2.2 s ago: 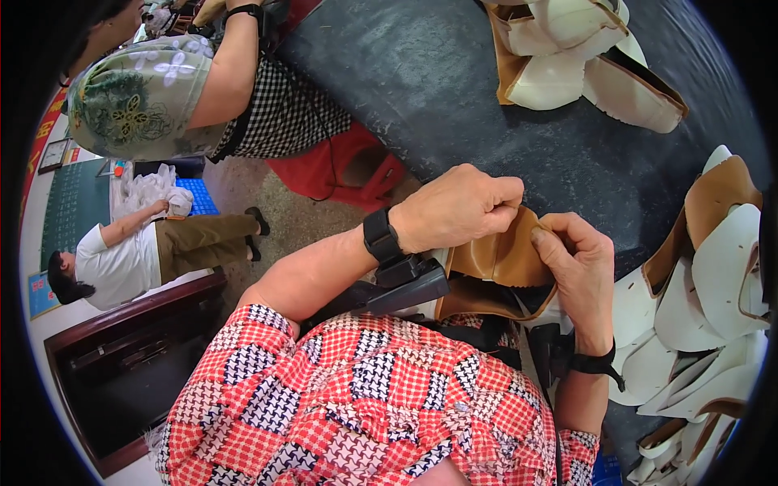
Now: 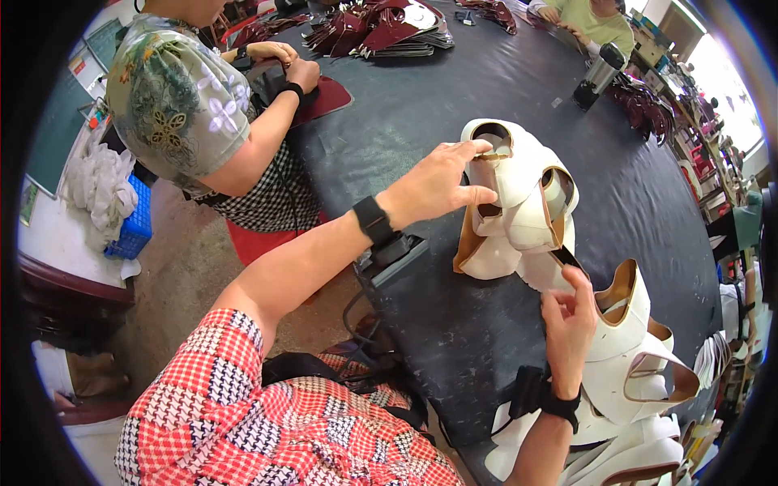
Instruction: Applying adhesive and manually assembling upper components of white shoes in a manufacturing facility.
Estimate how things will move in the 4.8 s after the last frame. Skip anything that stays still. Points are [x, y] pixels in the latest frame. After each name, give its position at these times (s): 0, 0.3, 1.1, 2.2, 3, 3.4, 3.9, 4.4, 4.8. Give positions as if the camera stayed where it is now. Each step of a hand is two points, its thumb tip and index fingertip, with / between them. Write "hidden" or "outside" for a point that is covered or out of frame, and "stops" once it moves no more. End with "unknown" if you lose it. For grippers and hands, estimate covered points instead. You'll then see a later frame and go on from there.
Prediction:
white shoe upper with tan lining: [504, 158] [477, 153] [418, 325] [406, 383] [421, 387] [437, 383] [428, 379] [430, 372] [434, 369]
left hand: [492, 184]/[496, 147] [506, 190]/[497, 179] [426, 316]/[446, 287] [470, 344]/[471, 340] [481, 344]/[480, 346] [474, 347]/[478, 339] [466, 343]/[473, 335] [466, 339]/[472, 330] [464, 331]/[466, 327]
right hand: [553, 298]/[566, 274] [516, 344]/[525, 326] [474, 308]/[487, 292] [475, 357]/[473, 357] [486, 364]/[489, 357] [486, 357]/[489, 351] [481, 351]/[485, 345] [481, 346]/[484, 340] [481, 342]/[491, 333]

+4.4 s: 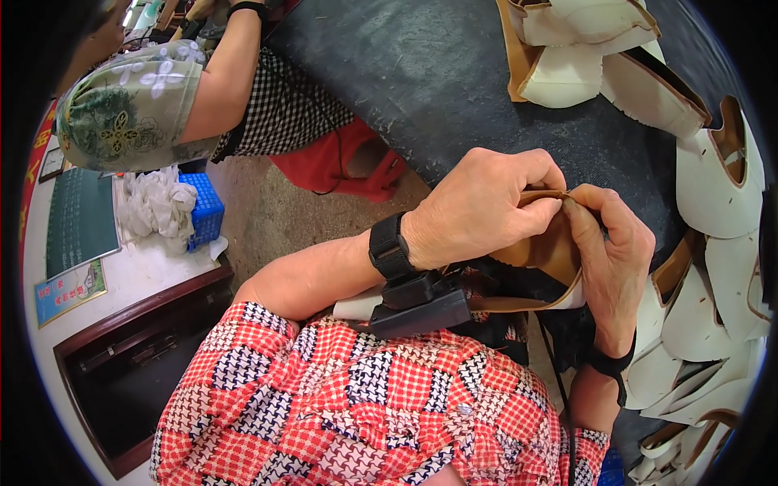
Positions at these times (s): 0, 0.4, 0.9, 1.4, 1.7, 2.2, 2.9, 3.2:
white shoe upper with tan lining: [504, 260] [506, 257] [517, 254] [521, 256] [516, 256] [498, 278] [494, 291] [513, 284]
left hand: [548, 201]/[554, 186] [542, 190]/[544, 182] [553, 186]/[559, 182] [562, 187]/[567, 185] [565, 177]/[563, 190] [555, 197]/[546, 202] [545, 220]/[535, 219] [551, 234]/[564, 225]
right hand: [572, 209]/[575, 200] [571, 204]/[583, 188] [576, 202]/[589, 191] [585, 200]/[599, 196] [588, 199]/[601, 195] [572, 222]/[573, 191] [562, 233]/[568, 215] [571, 240]/[583, 223]

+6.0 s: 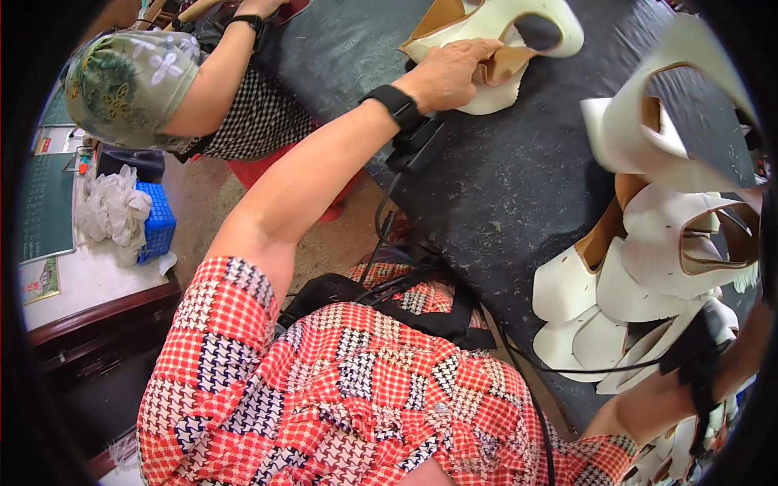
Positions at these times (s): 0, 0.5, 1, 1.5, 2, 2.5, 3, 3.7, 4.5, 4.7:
white shoe upper with tan lining: [496, 79] [521, 242] [486, 223] [479, 250] [475, 258] [480, 268] [472, 271] [463, 265] [445, 253] [441, 256]
left hand: [472, 70]/[498, 45] [561, 254]/[610, 168] [515, 165]/[520, 119] [509, 181]/[514, 179] [492, 193]/[495, 188] [496, 201]/[500, 195] [486, 200]/[485, 194] [476, 196]/[474, 192] [452, 194]/[462, 182] [453, 201]/[462, 191]

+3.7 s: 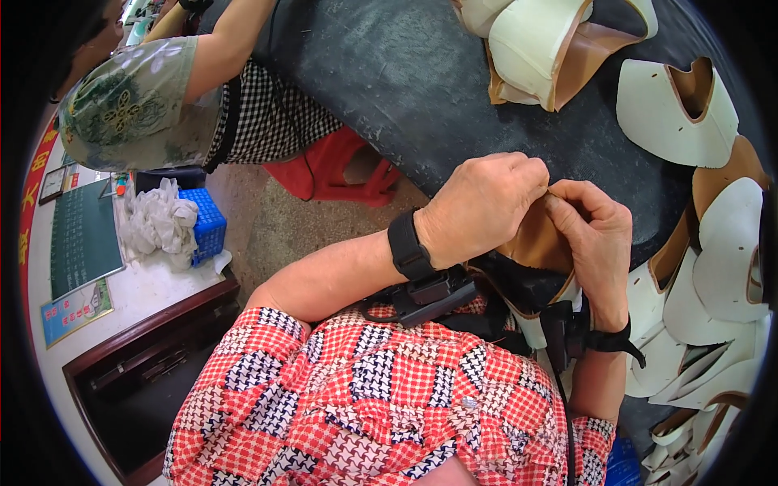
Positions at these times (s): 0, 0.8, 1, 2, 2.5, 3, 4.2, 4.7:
white shoe upper with tan lining: [525, 265] [506, 253] [501, 257] [501, 247] [501, 238] [514, 243] [513, 238] [526, 239]
left hand: [539, 188]/[536, 183] [510, 187]/[521, 170] [512, 196]/[522, 183] [491, 178]/[484, 177] [495, 175]/[494, 167] [498, 177]/[495, 171] [508, 180]/[502, 171] [506, 172]/[500, 164]
right hand: [551, 201]/[550, 192] [535, 198]/[535, 191] [534, 204]/[533, 196] [512, 184]/[510, 175] [505, 178]/[505, 176] [510, 175]/[512, 171] [516, 172]/[532, 172] [523, 182]/[530, 176]

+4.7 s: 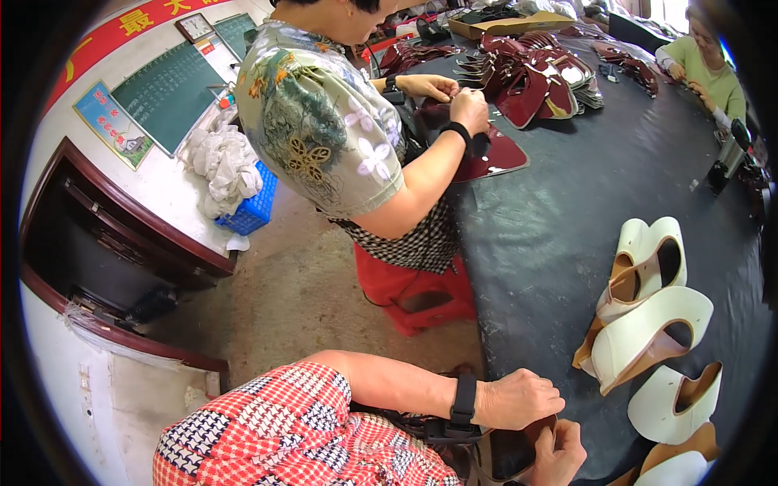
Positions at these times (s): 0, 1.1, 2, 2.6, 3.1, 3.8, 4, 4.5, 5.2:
white shoe upper with tan lining: [517, 450] [517, 452] [668, 457] stops
white shoe upper with tan lining: [649, 337] [649, 337] [649, 337] [650, 334] [650, 383] [527, 429] [512, 442] [514, 459] [512, 459]
left hand: [543, 414]/[544, 408] [563, 448]/[565, 441] [585, 381]/[621, 381] [601, 362]/[615, 363] [595, 402]/[619, 400] [558, 369]/[580, 349] [555, 383]/[569, 370] [556, 404]/[560, 403] [555, 403]/[559, 398]
right hand: [550, 428]/[555, 425] [564, 460]/[572, 457] [627, 450]/[633, 448] [596, 434]/[634, 422] [599, 413]/[618, 396] [553, 415]/[595, 391] [575, 403]/[580, 394] [568, 415]/[569, 409] [563, 414]/[567, 409]

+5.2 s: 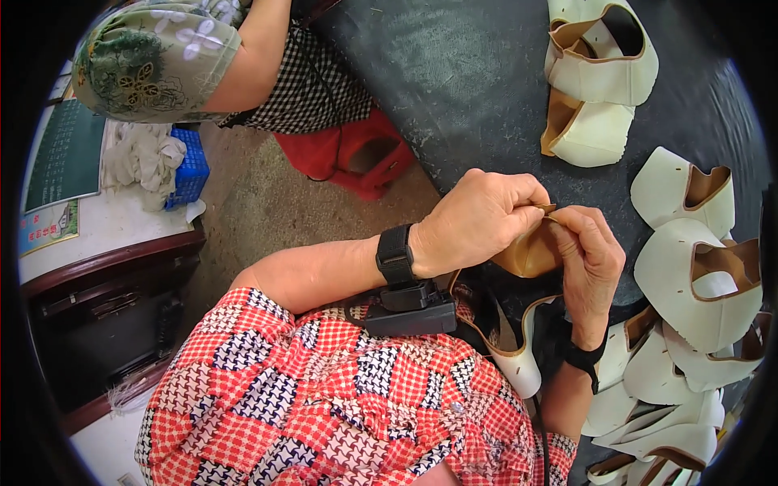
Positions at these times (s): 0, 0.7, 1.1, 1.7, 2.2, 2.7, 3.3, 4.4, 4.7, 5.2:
white shoe upper with tan lining: [513, 298] [510, 296] [512, 295] [518, 295] [519, 293] [518, 305] [506, 317] [724, 198] stops
white shoe upper with tan lining: [602, 57] [602, 57] [602, 57] [602, 57] [602, 57] [602, 57] [602, 57] [606, 44] outside [470, 195]
left hand: [536, 212]/[540, 205] [535, 213]/[540, 206] [534, 208]/[540, 201] [543, 213]/[551, 205] [549, 220]/[552, 212] [543, 219]/[537, 216] [528, 245]/[523, 237] [541, 44]/[552, 42] outside [505, 72]/[556, 64]
right hand: [553, 225]/[556, 217] [552, 222]/[555, 214] [550, 222]/[555, 215] [561, 223]/[569, 217] [564, 223]/[582, 223] [557, 248]/[566, 221] [538, 261]/[543, 248] [648, 233]/[654, 221] [718, 263]/[735, 241] [534, 123]/[582, 30]

